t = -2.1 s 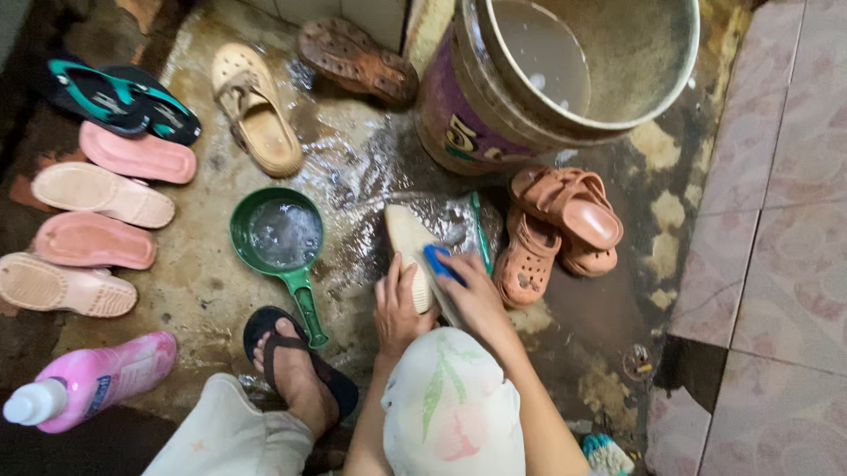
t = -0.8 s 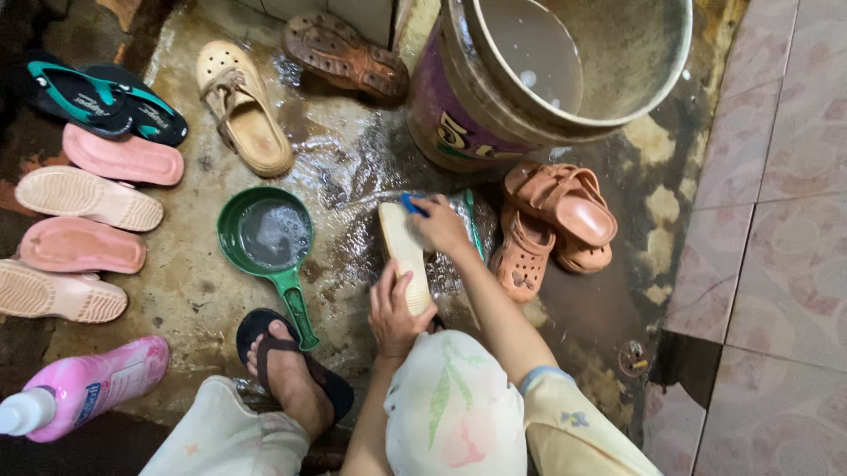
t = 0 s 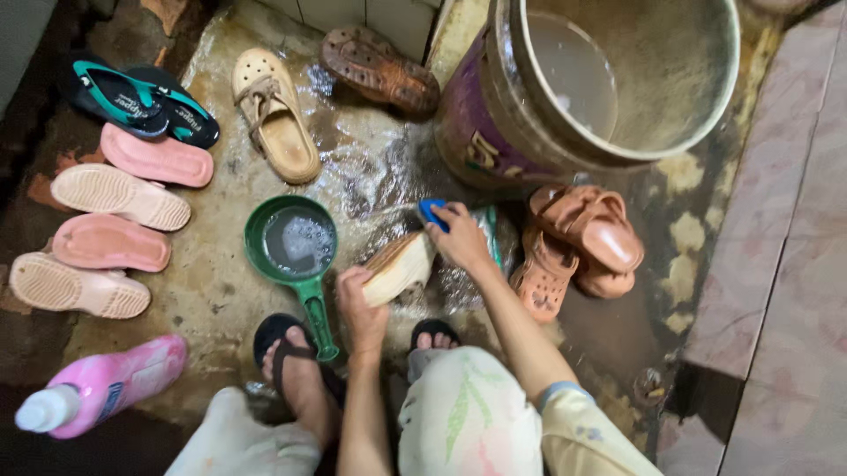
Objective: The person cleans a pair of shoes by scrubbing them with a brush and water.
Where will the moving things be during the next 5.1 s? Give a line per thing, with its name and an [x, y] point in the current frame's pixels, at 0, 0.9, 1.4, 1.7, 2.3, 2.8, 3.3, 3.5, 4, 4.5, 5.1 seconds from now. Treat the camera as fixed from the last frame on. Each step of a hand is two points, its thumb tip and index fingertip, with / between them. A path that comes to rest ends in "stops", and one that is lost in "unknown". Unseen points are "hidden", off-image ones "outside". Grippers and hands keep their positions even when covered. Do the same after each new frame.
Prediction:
cream lace-up clog: [398, 267] [408, 262] [404, 253] [422, 238] [406, 260] [422, 248] [421, 240] [412, 243] [409, 240] [413, 237] [403, 228]
blue scrub brush: [434, 214] [400, 263] [442, 209] [401, 257] [425, 210] [448, 214] [470, 244] [436, 214] [439, 226] [476, 234] [471, 262]
left hand: [376, 294]/[365, 276] [385, 284]/[373, 274] [378, 279]/[368, 260] [403, 270]/[383, 247] [394, 278]/[373, 261] [440, 296]/[415, 236] [443, 286]/[423, 234] [434, 274]/[403, 221] [432, 276]/[396, 220] [432, 274]/[391, 221] [424, 263]/[375, 219]
right hand: [426, 225]/[428, 206] [399, 293]/[392, 261] [434, 219]/[437, 199] [400, 285]/[394, 256] [419, 222]/[422, 197] [446, 211]/[448, 188] [453, 261]/[456, 229] [428, 229]/[426, 199] [438, 245]/[436, 209] [465, 251]/[464, 216] [459, 281]/[459, 247]

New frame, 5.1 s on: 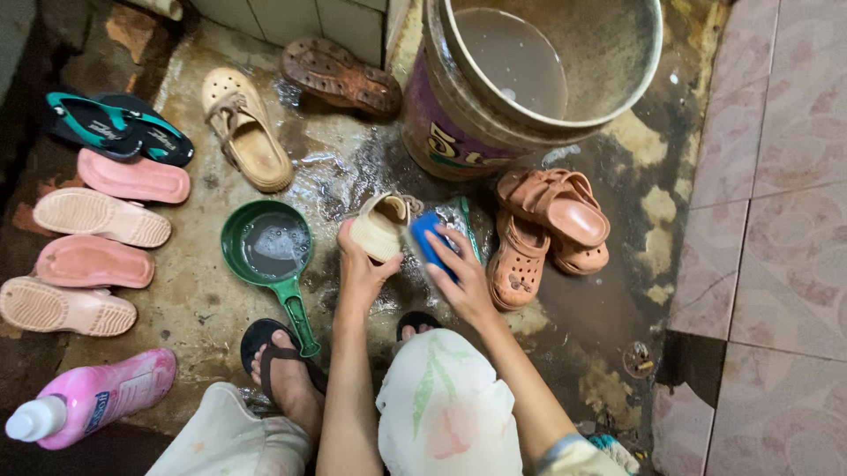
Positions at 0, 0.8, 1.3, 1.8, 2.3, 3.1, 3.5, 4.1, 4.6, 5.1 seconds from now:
cream lace-up clog: [381, 227] [391, 224] [391, 248] [377, 238] [376, 232] stops
blue scrub brush: [434, 245] [418, 241] [421, 270] [444, 224] [453, 263] stops
green toothbrush: [470, 227] [470, 227] [470, 227] [470, 227] [464, 223] [380, 212] [381, 238] [383, 231] [382, 236] [398, 218]
left hand: [401, 258]/[351, 219] [402, 260]/[370, 210] [389, 295]/[378, 268] [381, 291]/[371, 261] [373, 298]/[363, 268] [375, 261]/[362, 221] [374, 254]/[373, 217] [371, 249]/[376, 217] stops
right hand: [431, 269]/[429, 237] [406, 272]/[401, 240] [429, 292]/[426, 263] [437, 234]/[448, 215] [480, 262]/[482, 238] [410, 249]/[403, 238] [404, 266]/[401, 260] [401, 260]/[398, 257] [398, 269]/[394, 258] [423, 266]/[411, 245]

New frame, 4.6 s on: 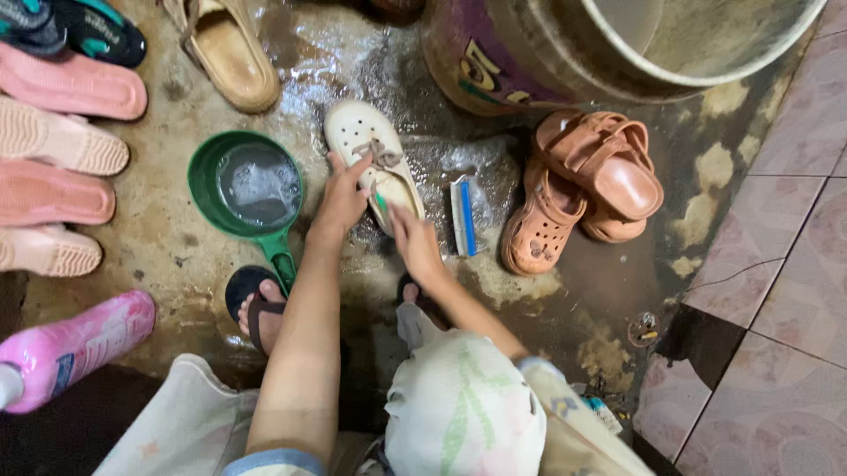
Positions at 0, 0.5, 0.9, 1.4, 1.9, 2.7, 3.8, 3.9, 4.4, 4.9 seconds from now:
green toothbrush: [384, 208] [406, 182] [403, 173] [409, 178] [408, 184] [394, 181] [398, 209] [418, 209] [431, 230] [441, 229]
left hand: [368, 190]/[370, 151] [365, 188]/[370, 151] [371, 188]/[373, 149] [373, 187]/[374, 149] [379, 193]/[360, 150] [377, 177]/[365, 160] [380, 177]/[376, 153] [381, 180]/[373, 156] [385, 183]/[376, 155] [388, 184]/[382, 134]
right hand: [396, 219]/[393, 205] [426, 215]/[414, 189] [419, 202]/[411, 189] [429, 211]/[419, 192] [423, 211]/[417, 191] [407, 201]/[398, 197] [415, 227]/[408, 221] [438, 229]/[433, 222] [455, 255]/[449, 243] [471, 238]/[461, 239]

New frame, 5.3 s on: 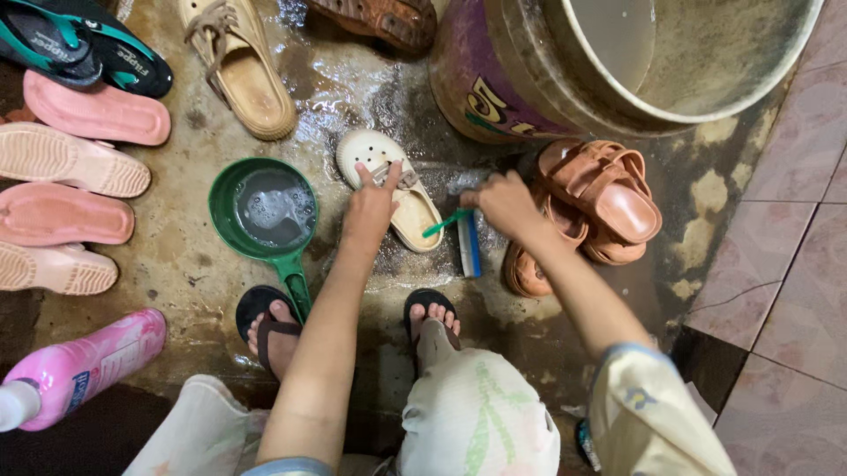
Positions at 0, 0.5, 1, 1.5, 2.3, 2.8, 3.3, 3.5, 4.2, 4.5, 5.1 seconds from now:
cream lace-up clog: [392, 189] [392, 183] [392, 186] [397, 169] [402, 169] [408, 170] [406, 171] [406, 168] [406, 165] [410, 163] [403, 170]
green toothbrush: [449, 221] [450, 233] [447, 232] [412, 182] [433, 162] [443, 151] [431, 168] [431, 157] [426, 163] [426, 159] [450, 139]
left hand: [395, 202]/[395, 157] [403, 196]/[390, 150] [409, 212]/[373, 157] [394, 222]/[364, 170] [411, 224]/[372, 175] [416, 224]/[375, 179] [421, 220]/[372, 179] [420, 220]/[373, 181] [412, 215]/[373, 174] [413, 214]/[376, 174] [409, 219]/[377, 177]
right hand: [477, 202]/[467, 206] [489, 247]/[468, 230] [468, 267]/[463, 238] [432, 218]/[427, 189] [456, 206]/[450, 173] [464, 191]/[456, 157] [473, 206]/[451, 174] [471, 199]/[449, 165] [462, 206]/[444, 168] [464, 199]/[442, 165] [482, 177]/[465, 149]

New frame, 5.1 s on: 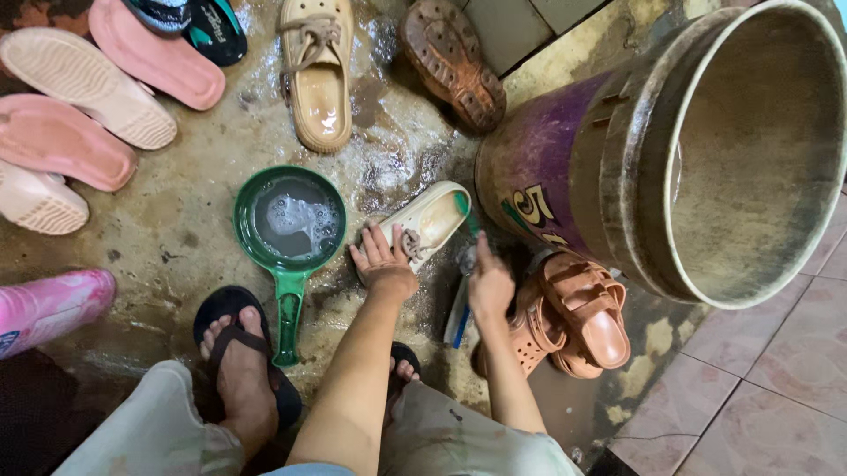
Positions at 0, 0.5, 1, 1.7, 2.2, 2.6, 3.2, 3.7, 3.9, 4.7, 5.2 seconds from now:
green toothbrush: [470, 219] [439, 239] [429, 228] [474, 225] [462, 210] [468, 222] [474, 226] [459, 241] [444, 245] [453, 238] [465, 236]
left hand: [405, 276]/[390, 225] [407, 275]/[390, 223] [407, 271]/[390, 223] [421, 282]/[394, 230] [422, 282]/[380, 235] [409, 282]/[371, 233] [404, 285]/[375, 230] [407, 284]/[376, 229] [407, 285]/[376, 231] [407, 282]/[385, 229] [409, 281]/[385, 226]
right hand: [485, 263]/[480, 233] [457, 274]/[455, 248] [460, 273]/[448, 239] [487, 270]/[489, 238] [486, 255]/[481, 222] [495, 261]/[485, 229] [494, 254]/[491, 223] [483, 285]/[473, 249] [467, 290]/[458, 251] [478, 281]/[474, 247] [491, 288]/[482, 248]

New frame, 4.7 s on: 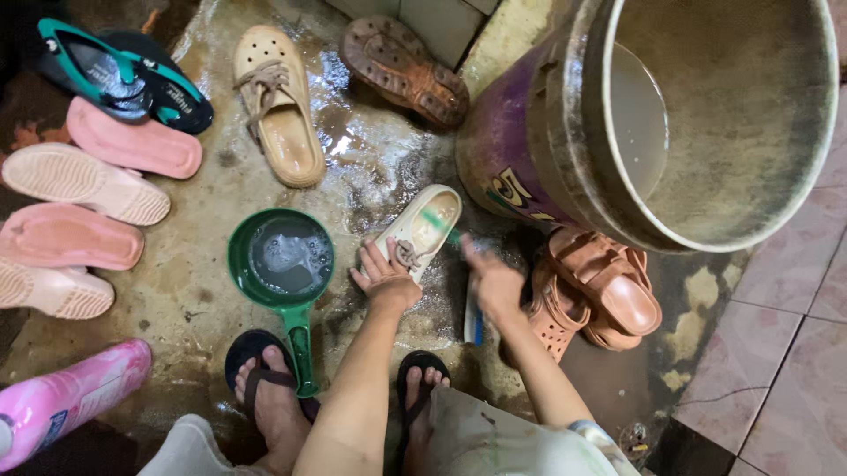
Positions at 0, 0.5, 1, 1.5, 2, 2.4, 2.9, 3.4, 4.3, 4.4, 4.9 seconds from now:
cream lace-up clog: [416, 235] [413, 233] [416, 247] [399, 257] stops
green toothbrush: [446, 230] [454, 226] [450, 274] [423, 286] [408, 281] [414, 260] [423, 263] [422, 258] [429, 297] [430, 272] [506, 292]
left hand: [415, 283]/[381, 239] [417, 282]/[381, 236] [397, 295]/[387, 239] [367, 238]/[388, 212] [359, 237]/[387, 212] [359, 240]/[388, 215] [360, 239]/[390, 213] [359, 240]/[387, 212] [361, 241]/[375, 202] [377, 270]/[365, 230] [390, 287]/[389, 258]
right hand: [482, 265]/[468, 233] [493, 269]/[474, 233] [476, 295]/[461, 272] [444, 300]/[446, 295] [421, 290]/[420, 282] [419, 263]/[422, 269] [433, 275]/[437, 277] [427, 271]/[434, 272] [453, 314]/[461, 307] [438, 289]/[442, 288] [518, 336]/[518, 314]

